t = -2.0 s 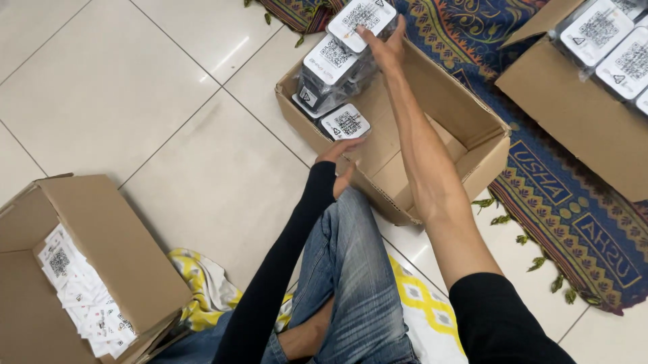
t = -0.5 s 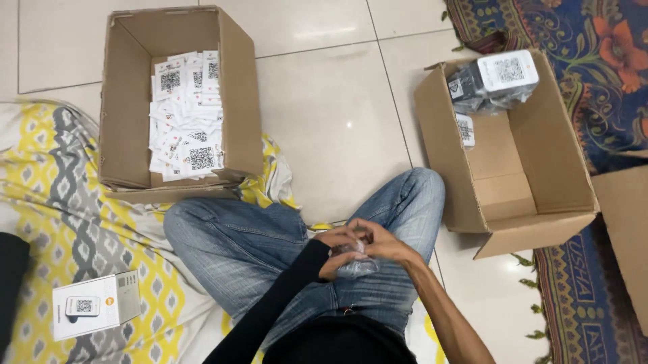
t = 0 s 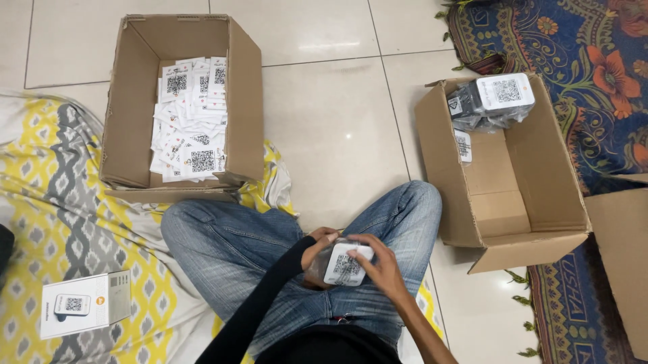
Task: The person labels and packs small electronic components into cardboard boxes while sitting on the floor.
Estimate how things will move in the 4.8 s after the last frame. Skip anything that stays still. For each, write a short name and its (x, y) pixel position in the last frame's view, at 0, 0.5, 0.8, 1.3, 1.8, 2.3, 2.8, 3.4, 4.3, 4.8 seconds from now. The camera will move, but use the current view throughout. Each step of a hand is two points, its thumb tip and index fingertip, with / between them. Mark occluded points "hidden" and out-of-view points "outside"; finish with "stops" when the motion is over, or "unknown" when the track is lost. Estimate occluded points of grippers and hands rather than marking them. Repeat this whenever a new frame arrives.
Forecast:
bagged QR-code speaker device: (345, 264) (393, 257) (424, 240) (420, 232) stops
small white product box: (85, 303) (85, 303) (85, 303) (85, 303) (110, 301) (152, 271) (322, 182) (321, 172) (314, 170) (313, 171)
left hand: (335, 241)/(345, 239) (385, 248)/(381, 219) (413, 233)/(406, 207) (220, 248)/(207, 227) (28, 335)/(29, 341) (150, 324)/(122, 301) (309, 194)/(299, 181) (310, 214)/(323, 192) (287, 120)/(298, 93) (313, 196)/(316, 172)
right hand: (349, 255)/(347, 238) (409, 229)/(405, 214) (446, 221)/(446, 210) (242, 267)/(228, 245) (134, 300)/(139, 273) (183, 296)/(177, 252) (333, 207)/(342, 196) (335, 223)/(332, 209) (322, 214)/(317, 198) (323, 215)/(317, 195)

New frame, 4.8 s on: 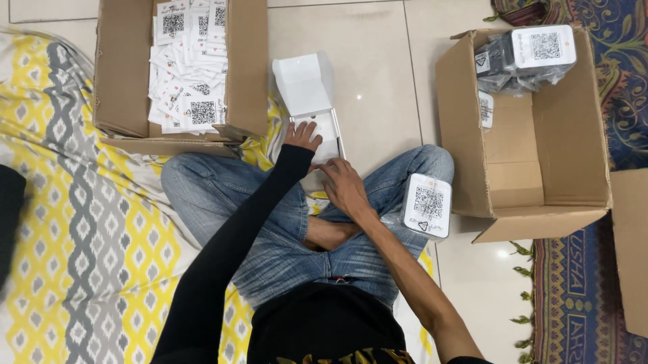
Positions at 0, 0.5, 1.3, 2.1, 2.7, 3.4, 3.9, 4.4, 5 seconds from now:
bagged QR-code speaker device: (427, 205) (427, 205) (427, 205) (427, 205) (394, 191) (324, 118) stops
small white product box: (317, 138) (320, 136) (320, 132) (326, 149) (323, 121) stops
left hand: (316, 164)/(320, 139) (314, 146)/(322, 129) (321, 149)/(322, 131) (316, 158)/(326, 132) (379, 223)/(375, 190) (313, 148)/(313, 131) (289, 73)/(278, 43) (218, 132)/(200, 94) (215, 135)/(191, 104)
right hand: (325, 185)/(319, 165) (330, 180)/(324, 162) (325, 176)/(325, 152) (328, 222)/(323, 202) (404, 196)/(412, 178) (339, 136)/(335, 129) (342, 88)/(365, 68) (196, 132)/(192, 123) (227, 143)/(224, 138)

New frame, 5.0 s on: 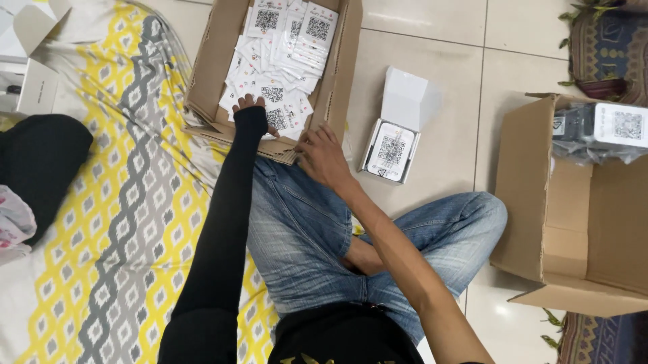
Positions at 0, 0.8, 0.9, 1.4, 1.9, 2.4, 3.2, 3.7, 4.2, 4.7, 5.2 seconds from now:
small white product box: (390, 152) (390, 152) (390, 152) (390, 152) (397, 131) (406, 136) (405, 147) (401, 145) (398, 143) (404, 131) (406, 123)
white QR-code card: (275, 119) (278, 93) (317, 120) (418, 136) (423, 135) (423, 135) hidden hidden hidden hidden hidden
left hand: (276, 139)/(259, 105) (277, 99)/(272, 93) (298, 131)/(300, 118) (390, 135)/(386, 124) (386, 81)/(377, 77) (392, 136)/(393, 96) (380, 166)/(393, 127) (355, 176)/(378, 146) (375, 173)/(368, 156) (369, 156)/(369, 141) (386, 190)/(388, 182)
right hand: (302, 157)/(299, 151) (319, 164)/(312, 139) (346, 155)/(358, 125) (424, 140)/(421, 140) (432, 103)/(445, 97) (424, 136)/(434, 111) (407, 169)/(420, 130) (431, 168)/(431, 142) (405, 180)/(418, 157) (412, 171)/(417, 139) (403, 184)/(398, 179)

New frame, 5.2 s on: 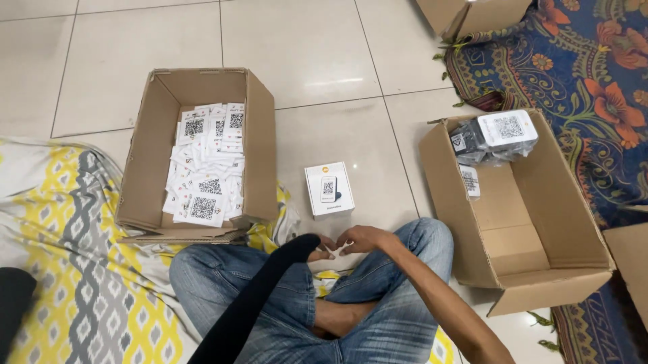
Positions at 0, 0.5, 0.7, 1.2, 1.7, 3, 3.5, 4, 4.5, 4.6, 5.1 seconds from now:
bagged QR-code speaker device: (506, 129) (506, 129) (506, 129) (506, 129) (506, 129) (342, 308) (357, 322) (352, 324) (354, 323) (359, 319) (433, 262)
left hand: (330, 252)/(332, 244) (326, 251)/(319, 220) (320, 265)/(319, 234) (322, 263)/(325, 241) (458, 219)/(474, 195) (324, 328)/(326, 303) (356, 323)/(361, 313) (345, 284)/(352, 296) (346, 321)/(341, 308) (353, 309)/(350, 293) (411, 250)/(402, 230)
right hand: (342, 244)/(336, 240) (323, 247)/(316, 223) (323, 264)/(312, 237) (335, 249)/(329, 227) (511, 162)/(518, 160) (366, 322)/(358, 310) (353, 311)/(347, 298) (348, 328)/(340, 301) (357, 308)/(357, 285) (372, 303)/(370, 281) (461, 261)/(459, 248)

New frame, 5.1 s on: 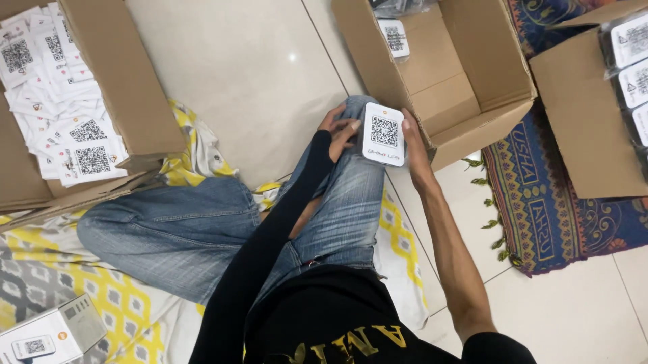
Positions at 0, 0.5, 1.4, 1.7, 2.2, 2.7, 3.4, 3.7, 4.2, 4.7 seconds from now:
small white product box: (49, 336) (49, 336) (49, 336) outside (38, 349) (41, 298) (238, 126) (237, 121) (236, 129) (235, 119)
left hand: (354, 124)/(344, 106) (363, 158)/(361, 130) (17, 286)/outside outside outside/(19, 359) (102, 318)/(50, 287) (271, 180)/(253, 136) (259, 147)/(262, 134) (258, 124)/(249, 114) (247, 133)/(246, 122)
right hand: (406, 123)/(404, 110) (397, 151)/(403, 127) (58, 302)/(33, 299) (80, 313)/(78, 286) (79, 323)/(82, 290) (131, 282)/(121, 237) (288, 147)/(283, 141) (280, 181)/(276, 161) (269, 169)/(255, 141) (265, 165)/(252, 145)

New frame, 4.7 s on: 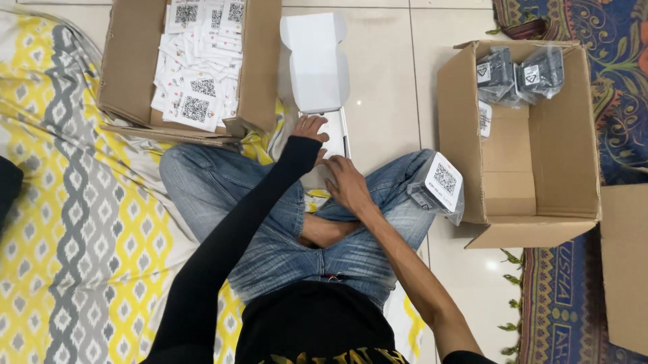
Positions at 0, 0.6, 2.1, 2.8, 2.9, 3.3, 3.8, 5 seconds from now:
bagged QR-code speaker device: (439, 183) (439, 183) (439, 183) (439, 183) (439, 183) (434, 193) (342, 150) (333, 145)
small white product box: (326, 134) (323, 134) (324, 132) (344, 151) (344, 150) (338, 149) stops
left hand: (323, 150)/(327, 141) (319, 142)/(321, 134) (326, 149)/(327, 133) (341, 156)/(352, 120) (344, 163)/(356, 123) (432, 219)/(433, 178) (330, 175)/(322, 145) (327, 172)/(317, 133)
right hand: (327, 182)/(324, 161) (330, 180)/(327, 159) (328, 178)/(329, 159) (346, 208)/(343, 183) (373, 202)/(372, 180) (457, 220)/(468, 203) (354, 177)/(363, 142) (357, 163)/(362, 136)

